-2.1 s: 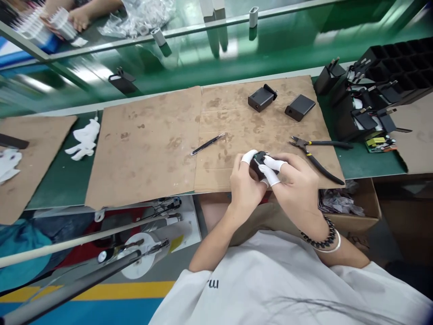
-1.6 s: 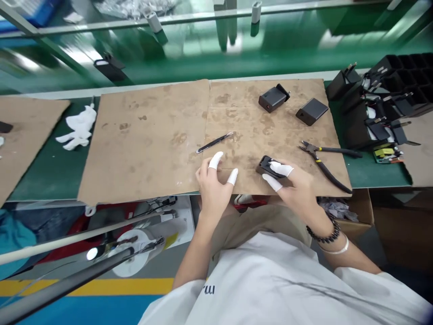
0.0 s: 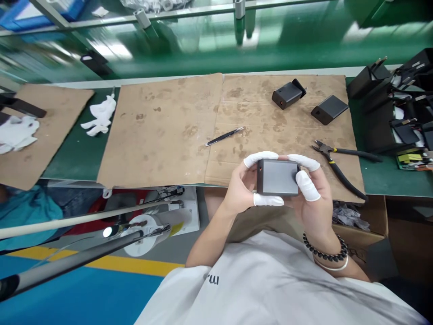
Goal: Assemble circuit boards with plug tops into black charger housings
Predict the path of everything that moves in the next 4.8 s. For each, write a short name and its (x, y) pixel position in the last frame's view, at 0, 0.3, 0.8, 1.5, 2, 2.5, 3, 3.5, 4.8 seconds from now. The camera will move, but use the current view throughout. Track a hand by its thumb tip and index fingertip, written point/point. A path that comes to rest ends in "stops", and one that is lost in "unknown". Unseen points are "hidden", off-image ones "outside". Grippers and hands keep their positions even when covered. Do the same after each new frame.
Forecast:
black charger with plug top: (278, 178) (273, 177) (264, 169) (271, 164) (293, 65) (254, 62) (212, 58) stops
bunch of three black housings: hidden hidden hidden hidden hidden hidden outside (260, 59) (179, 100)
left hand: (291, 206)/(274, 161) (273, 194)/(271, 162) (269, 179)/(264, 158) (285, 173)/(258, 145) (273, 173)/(266, 147) (265, 184)/(277, 174) (265, 182)/(278, 174) (275, 193)/(281, 173) (285, 182)/(300, 169)
right hand: (293, 169)/(285, 158) (289, 185)/(293, 163) (314, 176)/(329, 156) (283, 177)/(273, 159) (293, 64)/(301, 21) unknown

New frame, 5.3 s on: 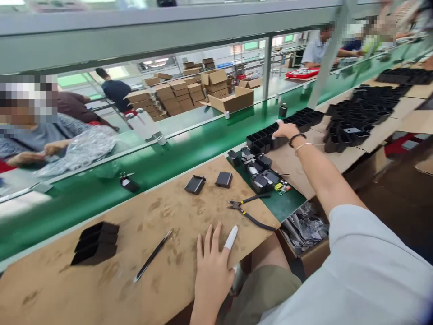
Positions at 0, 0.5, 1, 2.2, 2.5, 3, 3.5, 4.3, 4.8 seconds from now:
bunch of four black housings: (278, 139) (141, 207) (102, 248) stops
bunch of black housings: hidden hidden hidden (217, 137) (133, 225) (129, 225) stops
bunch of black housings: hidden hidden hidden hidden hidden hidden (256, 142) (255, 141) (269, 145)
left hand: (227, 258)/(233, 231) (237, 257)/(236, 227) (230, 257)/(234, 229) (236, 259)/(234, 227) (235, 256)/(235, 228) (227, 259)/(233, 233) (220, 264)/(228, 249) (222, 261)/(228, 242) (223, 261)/(229, 241)
right hand: (272, 132)/(280, 123) (147, 209)/(111, 180) (132, 225)/(97, 201) (210, 159)/(203, 112) (147, 236)/(111, 213) (185, 174)/(172, 153) (258, 140)/(261, 136) (252, 138)/(254, 129) (261, 147)/(264, 135)

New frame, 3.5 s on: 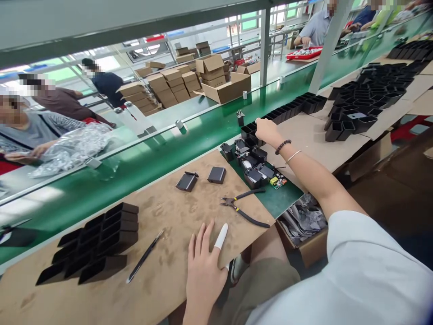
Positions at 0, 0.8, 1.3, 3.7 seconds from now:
bunch of black housings: (252, 134) (251, 133) (265, 136) (268, 133)
left hand: (215, 260)/(222, 246) (216, 257)/(223, 238) (218, 257)/(223, 237) (220, 257)/(226, 233)
right hand: (253, 132)/(257, 126) (247, 129)/(249, 119) (256, 139)/(260, 126) (250, 148)/(264, 121)

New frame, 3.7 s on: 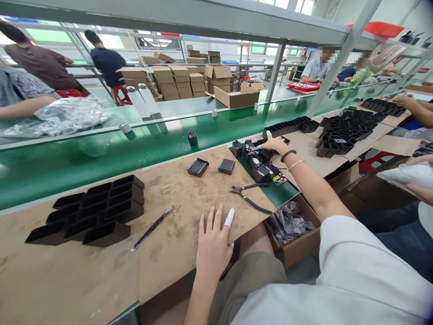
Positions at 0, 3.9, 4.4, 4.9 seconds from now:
right hand: (255, 150)/(269, 130) (301, 129)/(305, 125) (303, 130)/(306, 128) unknown

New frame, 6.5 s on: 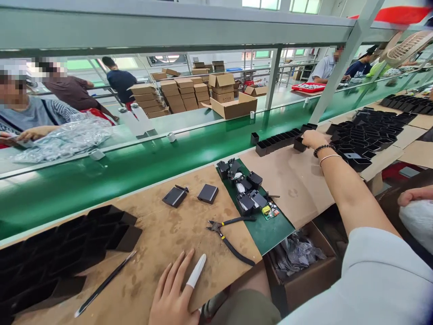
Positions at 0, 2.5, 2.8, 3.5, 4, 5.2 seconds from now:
single black housing: hidden (190, 162) (169, 176) (103, 219) (92, 225) hidden
single black housing: hidden (140, 230) (140, 230) (140, 230) (140, 230) (118, 241)
left hand: (191, 296)/(201, 265) (211, 286)/(213, 257) (207, 293)/(212, 254) (207, 291)/(210, 259) (206, 288)/(208, 254) (206, 288)/(209, 253)

